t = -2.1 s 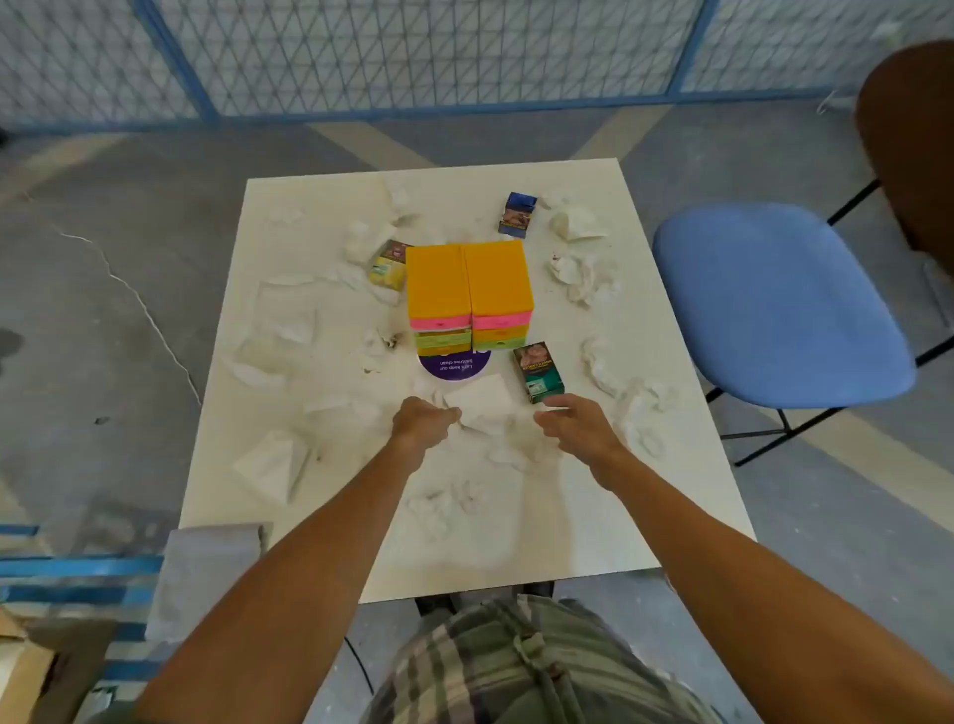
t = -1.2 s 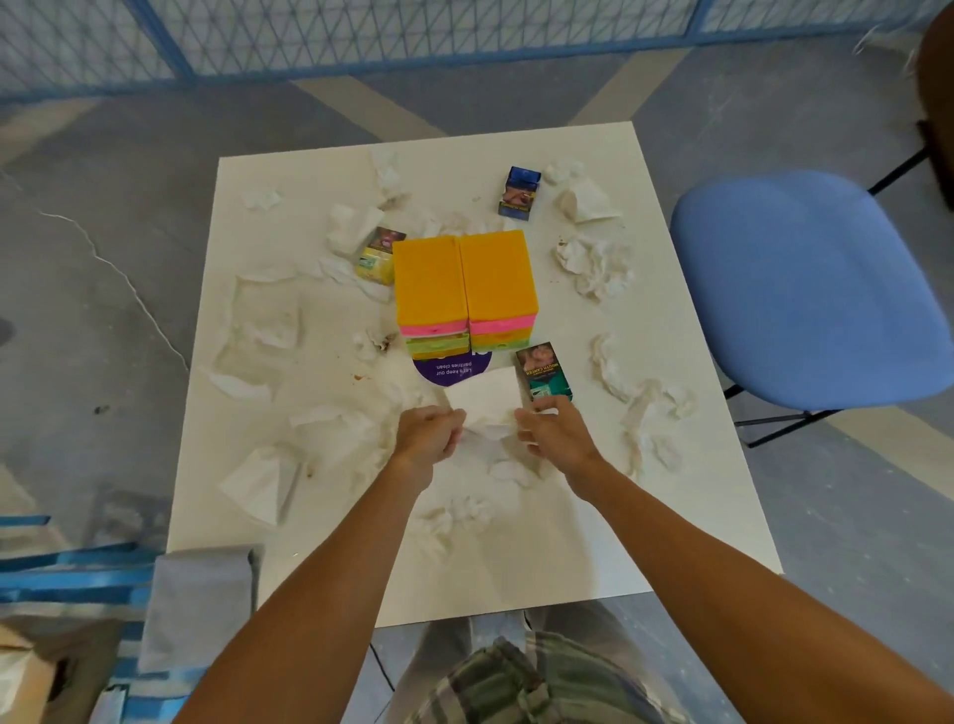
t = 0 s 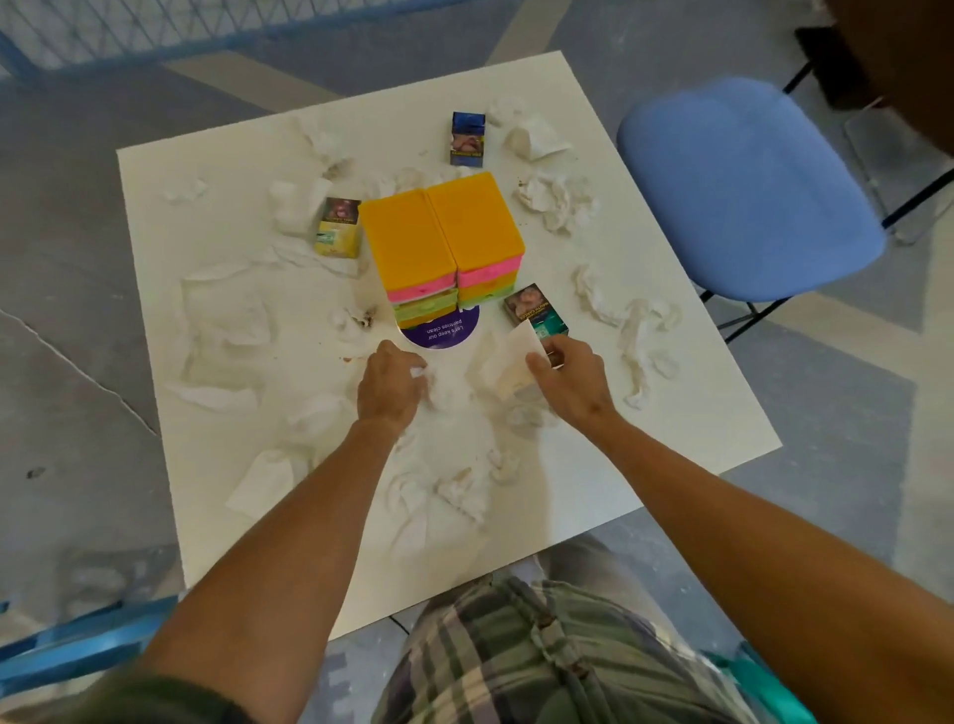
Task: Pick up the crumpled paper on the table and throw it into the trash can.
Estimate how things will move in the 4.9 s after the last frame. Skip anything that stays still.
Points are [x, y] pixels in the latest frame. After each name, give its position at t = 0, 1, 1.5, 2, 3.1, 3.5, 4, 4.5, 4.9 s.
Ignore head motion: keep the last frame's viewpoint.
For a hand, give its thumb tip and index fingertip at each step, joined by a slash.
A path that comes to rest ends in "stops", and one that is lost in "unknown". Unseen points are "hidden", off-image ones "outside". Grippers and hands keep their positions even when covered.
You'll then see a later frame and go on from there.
flat white paper napkin: [508, 363] [656, 333] [787, 380] [774, 424] [676, 450] stops
crumpled white tissue: [422, 381] [553, 364] [783, 388] [796, 410] hidden hidden hidden hidden hidden
crumpled white tissue: [660, 315] [660, 315] [660, 315] [660, 315] [660, 315] [660, 315] [660, 315] [660, 315] [645, 302]
left hand: [422, 377]/[418, 361] [562, 359]/[564, 345] [776, 379]/[791, 379] [794, 403]/[791, 396] [750, 449]/[741, 430] [847, 402]/[838, 382] [735, 381]/[716, 357] [686, 354]/[629, 361] [663, 348]/[617, 352]
right hand: [535, 353]/[534, 356] [726, 338]/[722, 341] [875, 383]/[878, 384] [856, 419]/[856, 414] [779, 444]/[776, 434] [865, 389]/[858, 369] [802, 360]/[788, 337] [707, 329]/[695, 315] [639, 311]/[649, 287]

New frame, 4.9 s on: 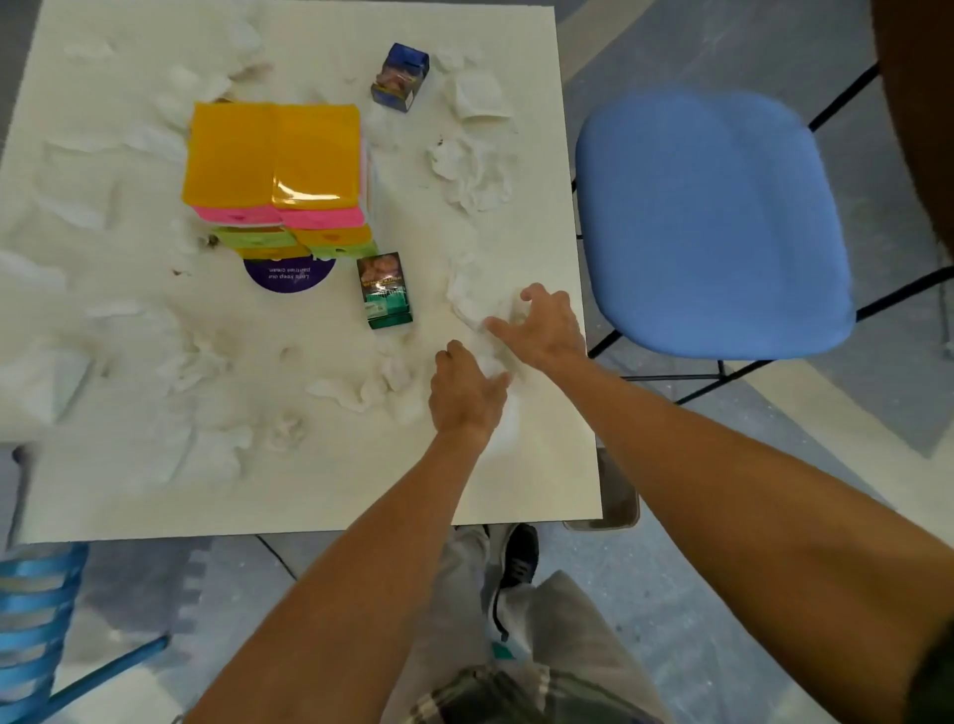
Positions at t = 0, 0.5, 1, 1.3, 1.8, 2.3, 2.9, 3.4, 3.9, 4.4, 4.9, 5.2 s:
crumpled white tissue: [489, 363] [475, 373] [645, 437] [671, 487] [599, 488] hidden hidden hidden hidden hidden hidden hidden
crumpled white tissue: [516, 312] [544, 323] [668, 411] [683, 461] [619, 483] hidden hidden hidden hidden hidden hidden hidden
crumpled white tissue: [346, 393] [346, 393] [346, 393] [346, 393] [346, 393] [346, 393] [346, 393] [346, 393] [346, 393] [326, 388] [486, 345] [658, 405]
crumpled white tissue: [396, 375] [396, 375] [396, 375] [396, 375] [396, 375] [396, 375] [396, 375] [396, 375] [396, 375] [396, 370] [569, 322] [685, 391]
left hand: [508, 367]/[462, 355] [487, 369]/[480, 390] [635, 437]/[629, 412] [652, 479]/[652, 468] [598, 498]/[583, 483] [630, 497]/[614, 482] [616, 474]/[601, 443] [442, 428]/[419, 398] [372, 395]/[350, 375] [338, 380]/[336, 377] [494, 339]/[499, 334] [652, 403]/[660, 389]
right hand: [490, 317]/[525, 296] [545, 326]/[553, 331] [688, 418]/[699, 417] [703, 462]/[697, 457] [628, 491]/[622, 477] [656, 480]/[648, 473] [674, 436]/[654, 398] [540, 377]/[523, 351] [420, 373]/[406, 337] [397, 379]/[406, 381] [575, 327]/[574, 317] [699, 396]/[697, 395]

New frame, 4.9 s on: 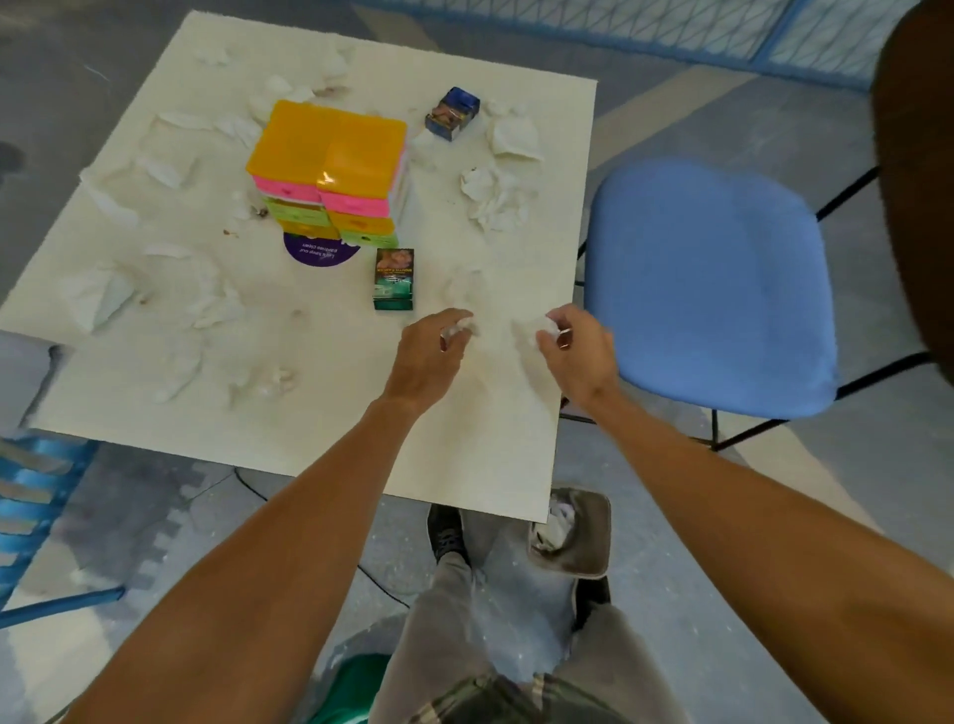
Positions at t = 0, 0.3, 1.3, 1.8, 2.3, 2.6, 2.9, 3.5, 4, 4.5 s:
crumpled white tissue: [461, 328] [610, 418] [572, 527] hidden hidden hidden hidden hidden hidden hidden
crumpled white tissue: [543, 328] [645, 418] [623, 524] hidden hidden hidden hidden hidden hidden hidden
crumpled white tissue: [237, 384] [237, 384] [237, 384] [237, 384] [237, 384] [237, 384] [237, 384] [237, 384] [205, 357] [407, 364]
small crumpled white tissue: [276, 381] [276, 381] [276, 381] [276, 381] [276, 381] [276, 381] [276, 381] [276, 381] [287, 354] [511, 392]
left hand: [469, 325]/[476, 324] [606, 415]/[617, 406] [578, 540]/[565, 520] [605, 511]/[599, 486] [550, 464]/[541, 426] [436, 444]/[427, 406] [278, 403]/[269, 370] [209, 385]/[217, 351] [207, 357]/[207, 358] [419, 369]/[413, 362]
right hand: [545, 332]/[547, 324] [657, 424]/[655, 423] [619, 533]/[615, 516] [638, 500]/[629, 473] [620, 440]/[603, 402] [522, 415]/[507, 385] [384, 386]/[376, 359] [256, 394]/[257, 362] [285, 357]/[281, 354] [504, 392]/[507, 392]

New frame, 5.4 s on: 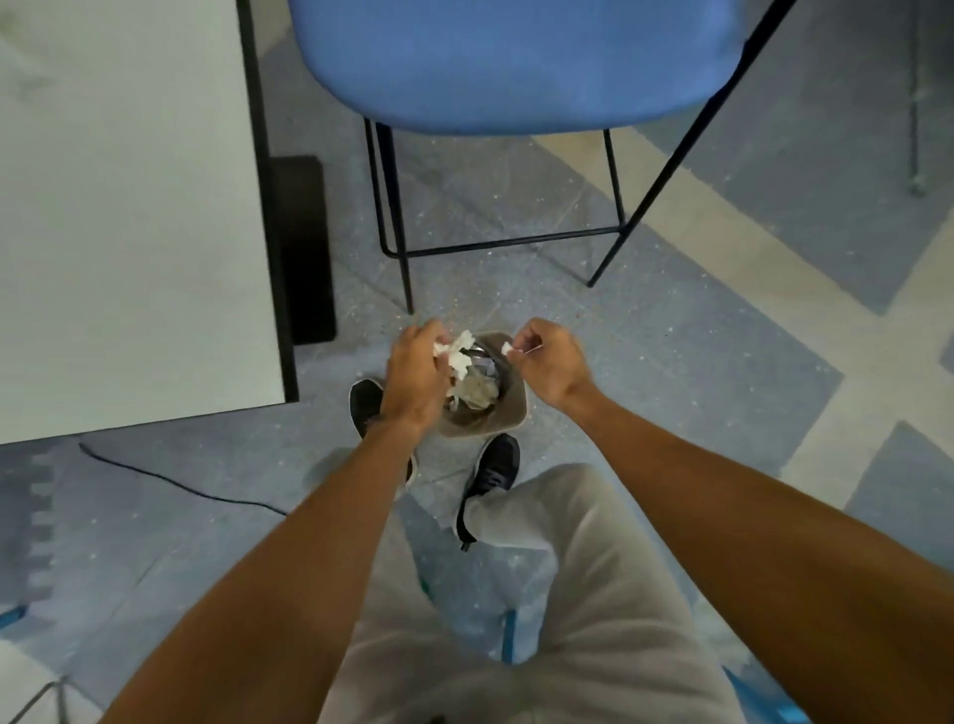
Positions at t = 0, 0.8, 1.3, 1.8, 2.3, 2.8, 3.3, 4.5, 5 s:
twisted white tissue scrap: outside outside outside outside outside outside outside [134, 330] [473, 392]
crumpled white tissue: outside outside outside outside outside outside outside [328, 387] [513, 432]
left hand: [444, 352]/[451, 345] [454, 364]/[458, 346] [164, 257]/[157, 178] outside outside outside outside [103, 314]/[157, 329] [453, 397]/[472, 385]
right hand: [516, 357]/[519, 354] [515, 354]/[516, 340] [335, 212]/[341, 150] outside outside outside outside [347, 401]/[348, 381] [531, 431]/[535, 425]

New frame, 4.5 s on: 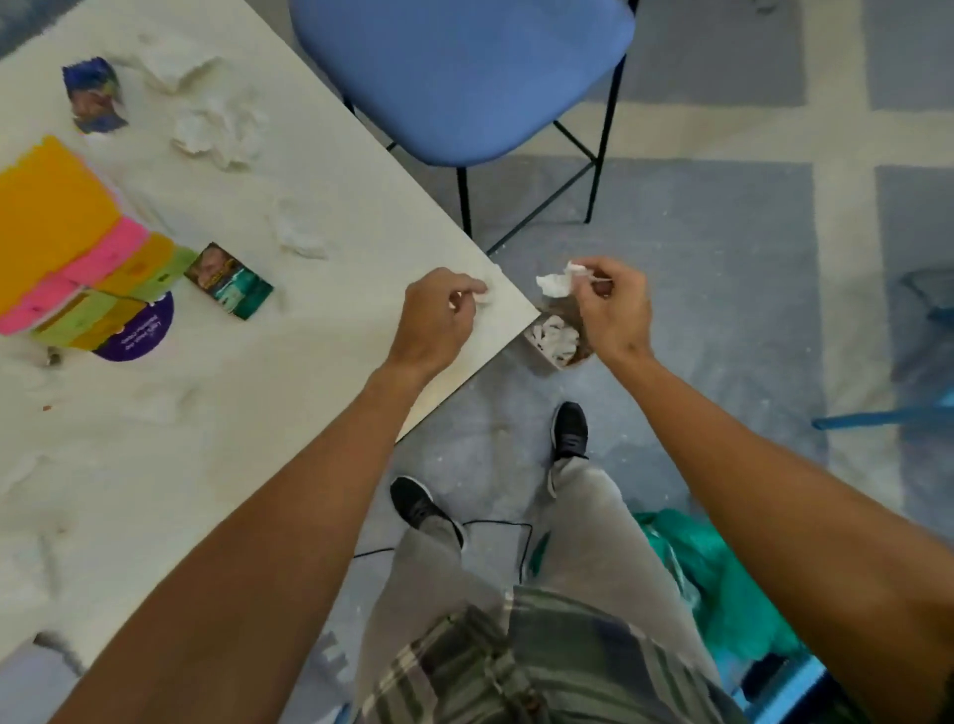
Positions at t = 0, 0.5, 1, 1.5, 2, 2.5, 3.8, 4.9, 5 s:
twisted white tissue scrap: [477, 296] [605, 272] [562, 307] hidden hidden hidden hidden hidden hidden
crumpled white tissue: [560, 281] [634, 292] [591, 313] hidden hidden hidden hidden hidden hidden
long white tissue strip: [10, 479] [10, 479] [10, 479] [10, 479] [10, 479] [10, 479] [79, 459] [349, 324] [424, 299]
small white tissue scrap: [161, 405] [161, 405] [161, 405] [161, 405] [161, 405] [161, 405] [207, 401] [503, 269] [549, 270]
left hand: [458, 299]/[482, 293] [597, 281]/[600, 271] [556, 316]/[557, 309] [567, 323]/[563, 302] [568, 335]/[574, 300] [347, 399]/[339, 348] [82, 461]/[57, 451] [353, 333]/[343, 327] [425, 301]/[414, 293]
right hand: [579, 274]/[570, 270] [645, 282]/[646, 276] [601, 316]/[596, 309] [608, 317]/[605, 298] [611, 314]/[613, 283] [451, 358]/[441, 318] [155, 429]/[127, 421] [482, 298]/[478, 296] [548, 282]/[543, 282]

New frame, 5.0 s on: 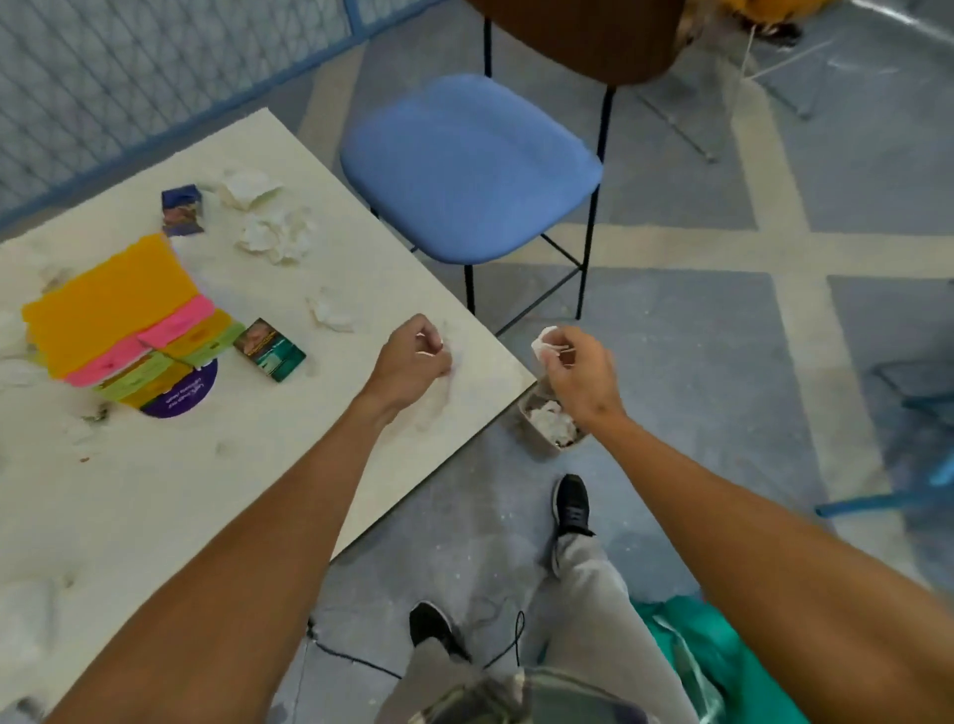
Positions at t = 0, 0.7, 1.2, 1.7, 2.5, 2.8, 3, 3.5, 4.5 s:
long white tissue strip: [443, 358] [587, 354] [574, 387] hidden hidden hidden hidden hidden hidden
small white tissue scrap: [546, 345] [606, 348] hidden hidden hidden hidden hidden hidden hidden
large folded white napkin: [22, 624] [22, 624] [22, 624] [22, 624] [22, 624] [22, 624] [22, 624] [37, 600] outside
left hand: [444, 361]/[436, 352] [572, 365]/[572, 354] [571, 405]/[565, 400] [574, 339]/[572, 318] [173, 503]/[163, 459] [55, 598]/[38, 559] [15, 628]/outside [30, 619]/outside outside
right hand: [545, 347]/[541, 347] [609, 353]/[610, 348] [595, 403]/[591, 393] [599, 329]/[602, 307] [257, 455]/[245, 419] [159, 513]/[137, 476] [119, 525]/[95, 491] [74, 498]/[52, 487] outside

